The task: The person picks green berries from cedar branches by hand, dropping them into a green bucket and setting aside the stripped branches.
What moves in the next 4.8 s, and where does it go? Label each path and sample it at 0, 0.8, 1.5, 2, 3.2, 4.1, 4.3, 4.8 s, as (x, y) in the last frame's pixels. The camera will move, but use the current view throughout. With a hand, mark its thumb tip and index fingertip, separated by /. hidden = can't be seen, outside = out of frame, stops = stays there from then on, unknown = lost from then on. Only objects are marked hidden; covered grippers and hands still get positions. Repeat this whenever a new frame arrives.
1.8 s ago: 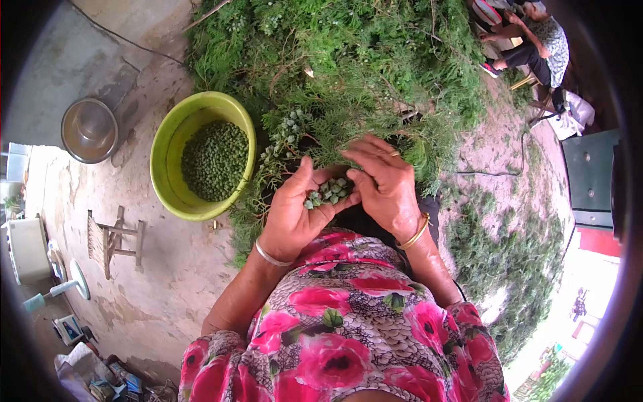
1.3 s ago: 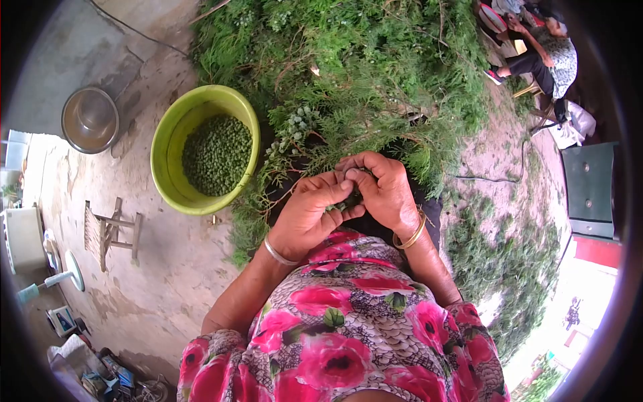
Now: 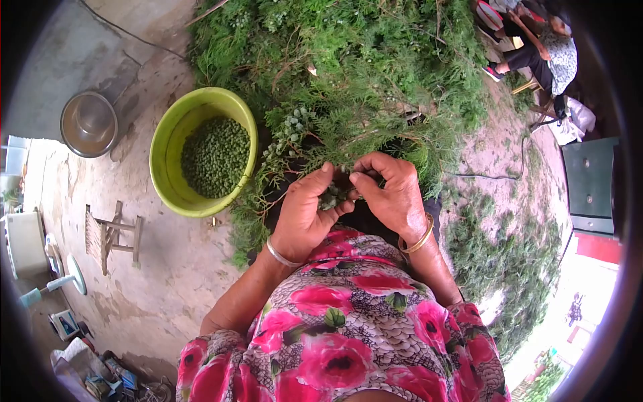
cedar branch with berries: (287, 159) (287, 159) (287, 159) (287, 159) (287, 159) (283, 173) stops
left hand: (328, 167)/(345, 175) (326, 176)/(343, 175) (334, 176)/(345, 191) (330, 180)/(339, 193) (333, 205)/(331, 185) (286, 198)/(284, 186) (279, 194)/(274, 182) (270, 194)/(270, 190)
right hand: (358, 177)/(359, 173) (365, 189)/(363, 172) (348, 192)/(355, 189) (349, 201)/(358, 198) (342, 196)/(341, 189) (295, 178)/(297, 174) (296, 178)/(296, 175) (303, 183)/(303, 179)

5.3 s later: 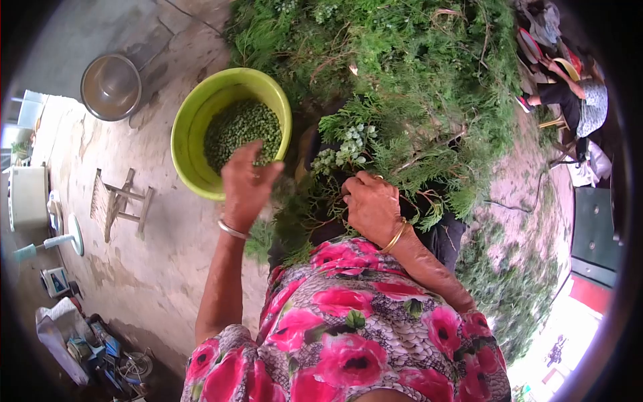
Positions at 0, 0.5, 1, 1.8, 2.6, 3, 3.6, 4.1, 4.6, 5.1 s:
cedar branch with berries: (330, 177) (344, 170) (345, 170) (342, 174) (335, 175) (340, 173) (341, 176) (342, 177) (333, 180) (340, 181)
left hand: (274, 163)/(261, 141) (344, 158)/(339, 148) (351, 186)/(343, 167) (345, 178)/(345, 172) (232, 144)/(224, 125) (340, 183)/(333, 182) (338, 186)/(343, 164) (344, 193)/(345, 181) (238, 158)/(236, 132) (335, 185)/(336, 181)
right hand: (350, 198)/(351, 194) (357, 181)/(358, 172) (362, 180)/(352, 166) (357, 174)/(353, 167) (352, 174)/(353, 169) (352, 175)/(352, 170) (355, 180)/(352, 172) (358, 178)/(353, 171) (350, 190)/(348, 183) (356, 203)/(351, 194)

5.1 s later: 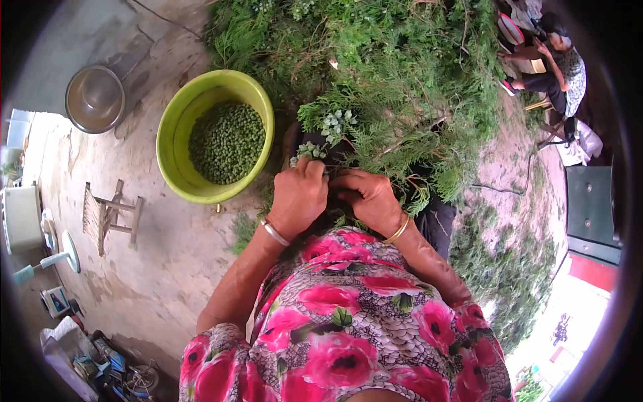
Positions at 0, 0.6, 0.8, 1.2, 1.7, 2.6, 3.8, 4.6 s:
cedar branch with berries: (323, 173) (318, 171) (315, 171) (311, 174) (314, 174) (312, 176) (316, 174) (311, 177)
left hand: (318, 177)/(318, 172) (315, 205)/(314, 182) (322, 214)/(322, 194) (296, 166)/(288, 162) (306, 170)/(295, 168) (262, 165)/(270, 160) (296, 181)/(297, 175) (247, 171)/(245, 153)
right hand: (341, 193)/(335, 185) (344, 189)/(338, 177) (331, 182)/(328, 176) (318, 182)/(321, 177) (323, 178)/(327, 174) stops

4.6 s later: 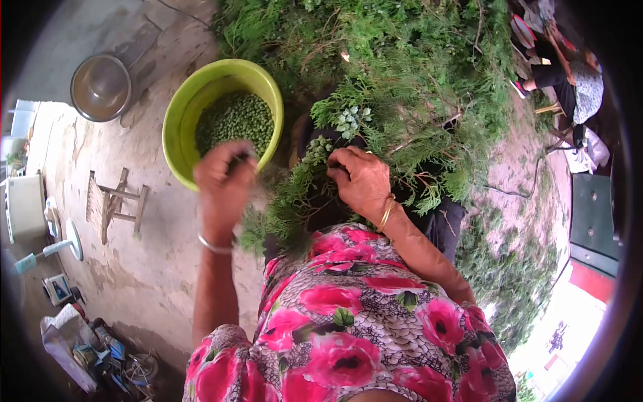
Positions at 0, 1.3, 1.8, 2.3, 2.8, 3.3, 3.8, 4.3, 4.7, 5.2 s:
left hand: (256, 163)/(254, 145) (287, 170)/(287, 163) (326, 154)/(309, 164) (306, 170)/(305, 168) (282, 169)/(290, 169) (313, 181)/(307, 174) (306, 194)/(302, 190) (244, 152)/(242, 149) (318, 165)/(326, 137) (320, 160)/(319, 154)
right hand: (334, 171)/(335, 165) (336, 175)/(339, 166) (341, 173)/(341, 163) (337, 174)/(338, 165) (339, 173)/(339, 162) (337, 172)/(329, 157) (342, 173)/(323, 167) (350, 182)/(334, 177) stops

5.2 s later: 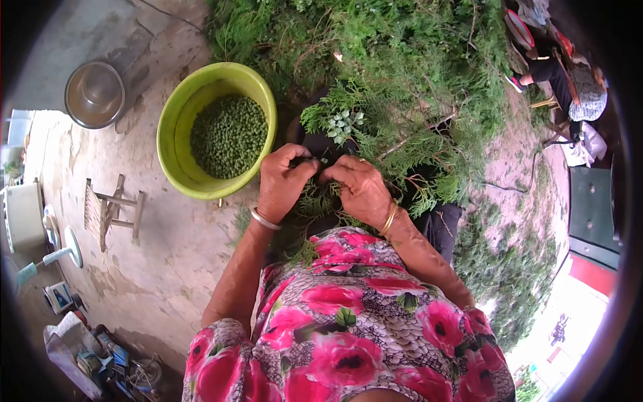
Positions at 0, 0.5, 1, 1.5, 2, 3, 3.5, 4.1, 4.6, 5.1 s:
cedar branch with berries: (321, 174) (318, 175) (318, 174) (324, 174) (323, 176) (320, 176) (327, 172) (330, 160) (338, 159) (344, 159)
left hand: (312, 165)/(311, 159) (258, 154)/(265, 150) (299, 161)/(304, 145) (315, 173)/(318, 160) (314, 165)/(313, 154) (305, 165)/(303, 165) (324, 164)/(324, 156) (279, 157)/(279, 160) (333, 150)/(323, 134) (344, 152)/(342, 133)
right hand: (343, 185)/(327, 178) (344, 184)/(328, 180) (344, 187)/(328, 177) (347, 189)/(331, 175) (347, 187)/(332, 175) (349, 187)/(331, 178) (346, 199)/(331, 186) (351, 147)/(358, 144) (356, 156)/(357, 152) (358, 159)/(363, 161)

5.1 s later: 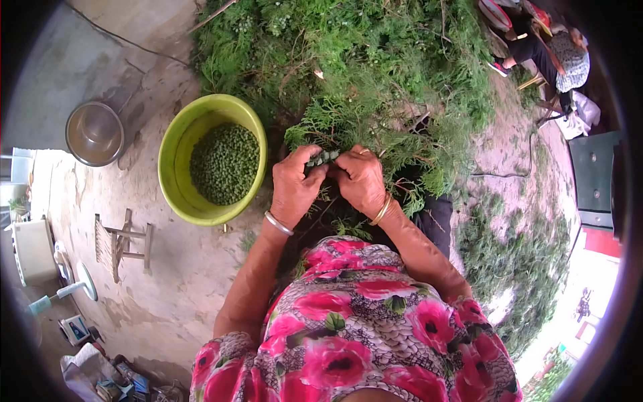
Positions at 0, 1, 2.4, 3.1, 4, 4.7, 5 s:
left hand: (323, 166)/(318, 148) (268, 161)/(257, 144) (244, 166)/(243, 157) (340, 159)/(339, 162) (200, 162)/(190, 149) (337, 176)/(338, 164) (328, 185)/(317, 182)
right hand: (337, 171)/(342, 171) (336, 167)/(338, 161) (341, 170)/(342, 165) (344, 183)/(339, 177) (350, 173)/(343, 169) (343, 176)/(342, 170) (342, 178)/(341, 171)

